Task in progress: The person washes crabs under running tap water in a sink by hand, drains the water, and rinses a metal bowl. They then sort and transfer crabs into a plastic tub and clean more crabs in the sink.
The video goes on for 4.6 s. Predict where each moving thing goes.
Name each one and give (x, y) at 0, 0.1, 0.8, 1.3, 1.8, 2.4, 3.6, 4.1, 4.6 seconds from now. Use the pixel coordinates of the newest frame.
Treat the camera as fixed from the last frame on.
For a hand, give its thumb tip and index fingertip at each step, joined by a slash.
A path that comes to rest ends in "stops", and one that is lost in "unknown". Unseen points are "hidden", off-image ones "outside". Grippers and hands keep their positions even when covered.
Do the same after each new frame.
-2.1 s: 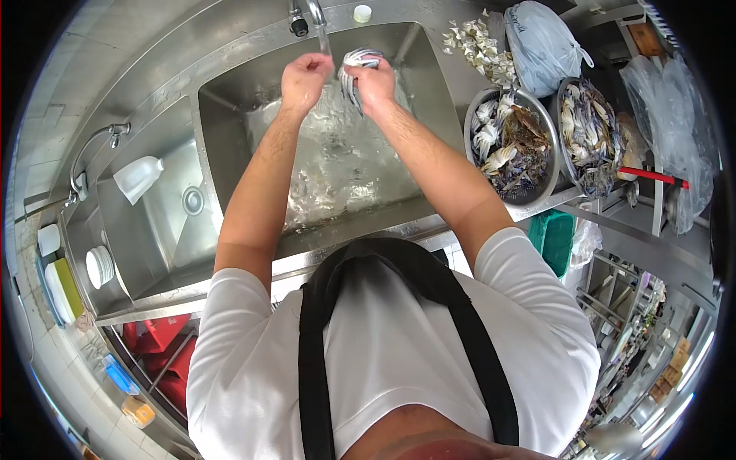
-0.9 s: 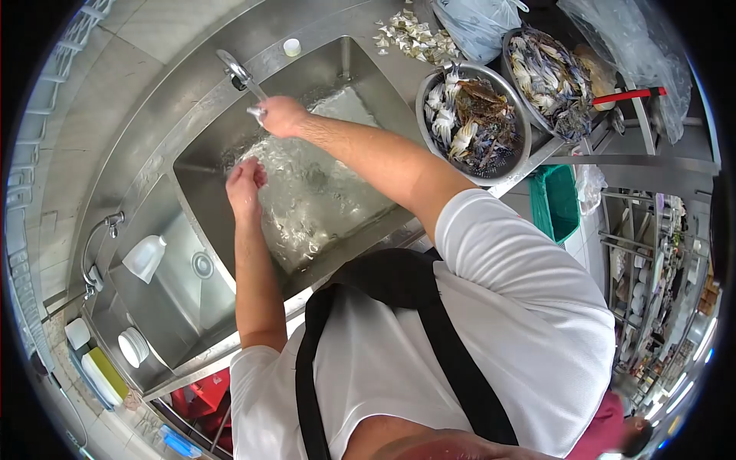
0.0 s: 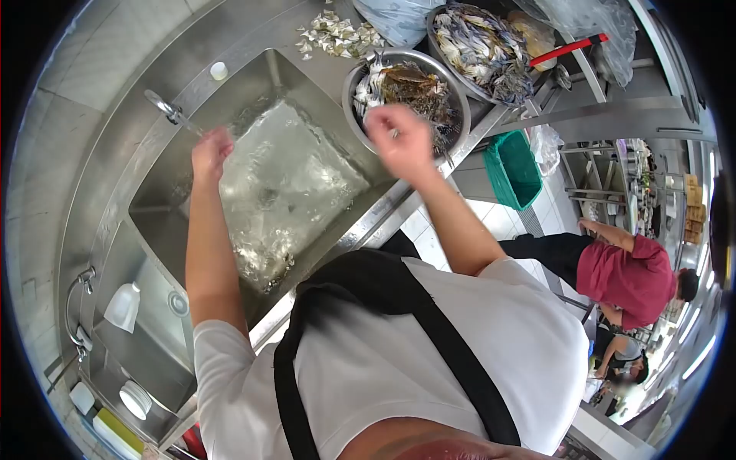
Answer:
white-bellied crab: (370, 92) (370, 92) (370, 92) (370, 92) (370, 92) (370, 92) (388, 73) (408, 102) (423, 110)
left hand: (220, 129)/(224, 128) (219, 114)/(224, 116) (173, 135)/(187, 137) (167, 119)/(181, 114) (236, 198)/(231, 195) (293, 179)/(293, 177) (432, 82)/(410, 62) (428, 136)/(418, 123) (441, 106)/(428, 95)
right hand: (372, 122)/(371, 116) (323, 148)/(322, 142) (291, 188)/(290, 181) (302, 186)/(305, 179) (318, 192)/(318, 184) (522, 92)/(525, 83) (516, 48)/(517, 33) (532, 37)/(530, 33) (524, 27)/(525, 22)

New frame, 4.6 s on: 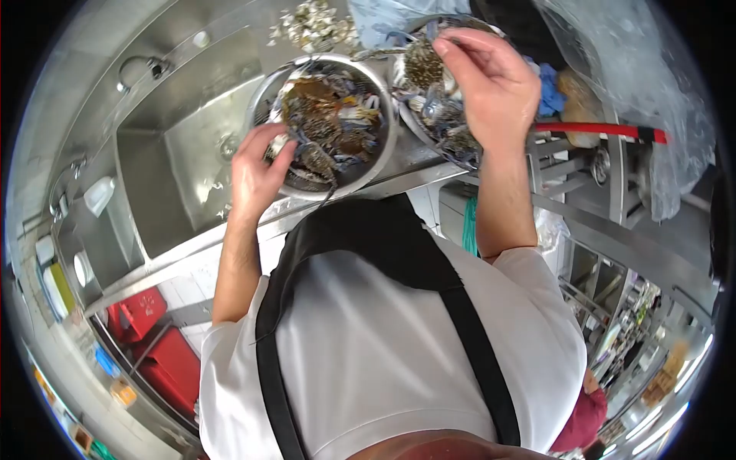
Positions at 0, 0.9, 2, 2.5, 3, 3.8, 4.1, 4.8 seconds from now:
white-bellied crab: (276, 144) (289, 123) (318, 126) (286, 131) (276, 128) stops
speckled blue crab: (422, 64) (332, 123) stops
dark blue-legged crab: hidden hidden (514, 141) (471, 133) (415, 93) (370, 102) stops
olive-shelled crab: hidden hidden hidden (494, 89) (494, 89) (495, 88) (503, 101) (347, 147)
left hand: (292, 144)/(282, 128) (336, 142)/(334, 125) (311, 134)/(302, 114) (271, 152)/(269, 137) (269, 152)/(266, 143) (254, 159)/(251, 152) (257, 154)/(252, 144) (308, 177)/(303, 166)
right hand: (443, 47)/(448, 38) (429, 124)/(433, 112) (438, 123)/(452, 104) (475, 146)/(481, 121) (408, 111)/(422, 85) (488, 95)/(502, 80) (500, 98)/(504, 90) (405, 134)/(408, 122)

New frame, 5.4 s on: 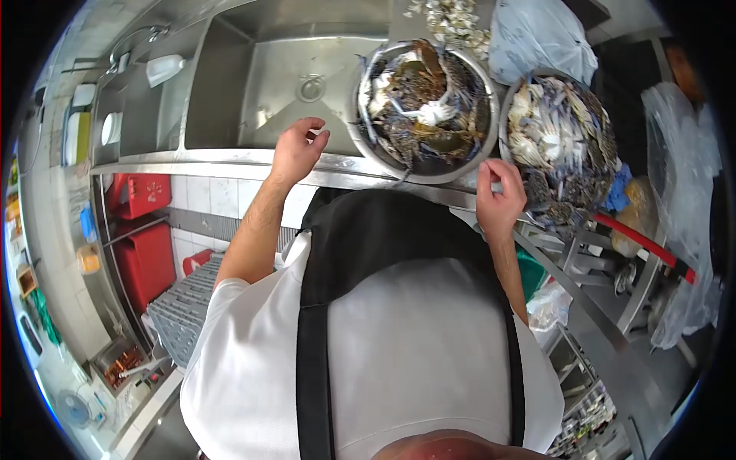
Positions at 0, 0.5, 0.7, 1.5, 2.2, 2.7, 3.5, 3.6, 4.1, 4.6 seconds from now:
steel colander of crabs: (424, 112) (424, 112) (425, 111) (445, 127) (443, 130) (437, 125) (450, 142) (449, 144) (454, 146) (458, 150)
left hand: (326, 134)/(321, 125) (287, 132)/(289, 124) (279, 135)/(280, 132) (326, 89)/(322, 91) (317, 76)/(319, 75) (349, 10)/outside (320, 107)/(317, 100) (323, 107)/(321, 99) (319, 94)/(318, 95) (321, 93)/(320, 91)
right hand: (485, 166)/(490, 163) (470, 191)/(473, 190) (458, 182)/(471, 187) (469, 191)/(486, 192) (466, 192)/(486, 194) (443, 183)/(475, 184) (467, 195)/(486, 200) stops

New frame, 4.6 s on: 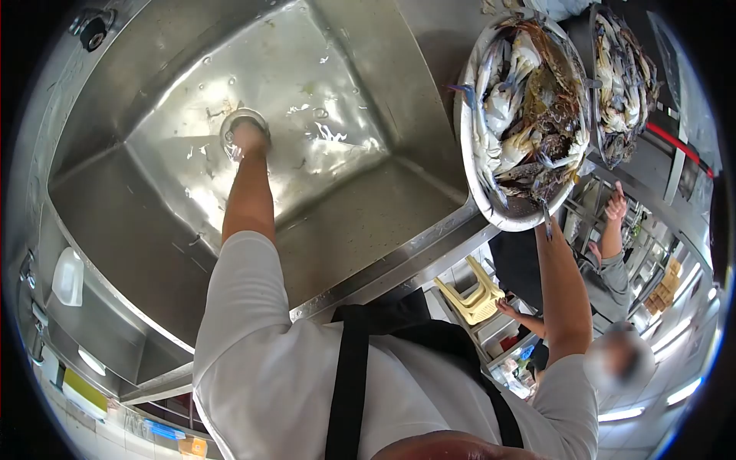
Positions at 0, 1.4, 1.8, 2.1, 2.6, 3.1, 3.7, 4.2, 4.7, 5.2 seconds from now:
steel colander of crabs: (524, 121) (568, 202) (568, 202) (572, 180) (514, 15) outside stops
large metal bowl: (623, 87) (623, 87) (623, 87) (623, 87) (620, 92) (598, 75) (606, 84) (603, 81) (625, 127) (561, 202)
heap of blue crabs: (624, 87) (624, 87) (624, 87) (624, 87) (620, 91) (602, 74) (609, 83) (606, 80) (627, 126) (558, 187)
left hand: (259, 128)/(254, 127) (300, 272)/(301, 251) (258, 253)/(248, 226) (493, 208)/(471, 182) (434, 29)/(418, 25) (583, 122)/(565, 105) (602, 90)/(587, 74) (604, 90)/(597, 68) (617, 157)/(618, 127) (438, 367)/(444, 349)
right hand: (556, 165)/(559, 154) (310, 223)/(302, 192) unknown

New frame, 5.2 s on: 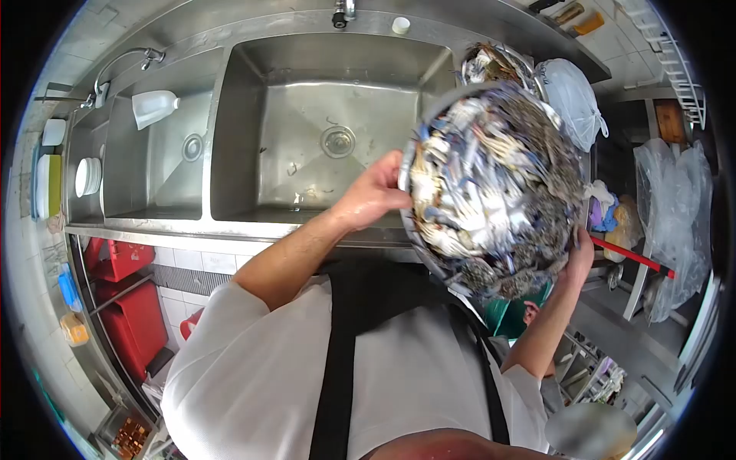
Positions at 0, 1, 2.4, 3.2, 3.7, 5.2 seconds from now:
large metal bowl: (492, 190) (318, 150) (312, 158) (344, 136) (343, 89) (352, 84)
heap of blue crabs: (495, 190) (306, 130) (275, 118) (264, 96) stops
left hand: (410, 203)/(420, 172) (276, 162)/(280, 160) (300, 171)/(299, 172) (314, 170)/(318, 175) (350, 21)/(347, 24) (363, 34)/(343, 25)
right hand: (580, 227)/(573, 221) (403, 147)/(403, 147) (357, 135)/(360, 143) (391, 148)/(395, 159) (404, 151)/(411, 159) (380, 38)/(393, 65)

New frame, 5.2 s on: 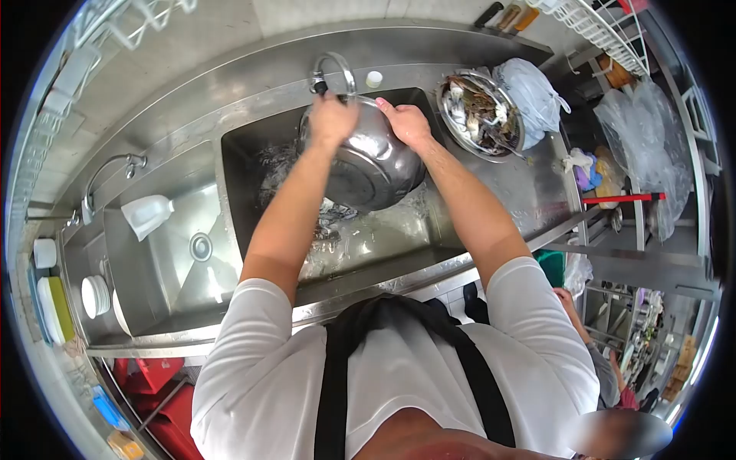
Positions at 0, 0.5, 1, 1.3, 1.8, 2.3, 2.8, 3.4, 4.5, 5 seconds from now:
large metal bowl: (366, 154) (373, 158) (355, 161) (318, 173) (343, 193) (386, 178) (383, 164) (334, 182) (474, 207) (519, 235)
left hand: (357, 102)/(333, 96) (384, 142)/(365, 111) (323, 119)/(302, 115) (273, 137)/(266, 155) (343, 247)/(332, 243) (360, 127)/(364, 128) (399, 191)/(406, 194) (289, 198)/(286, 193) (323, 118)/(323, 122) (324, 88)/(324, 97)
right hand: (377, 103)/(390, 124) (387, 109)/(392, 130) (382, 108)/(388, 126) (338, 104)/(347, 113) (405, 161)/(407, 157) (432, 179)/(444, 181) (427, 174)/(439, 175) (389, 185)/(386, 184) (499, 272)/(503, 261) (514, 292)/(509, 280)

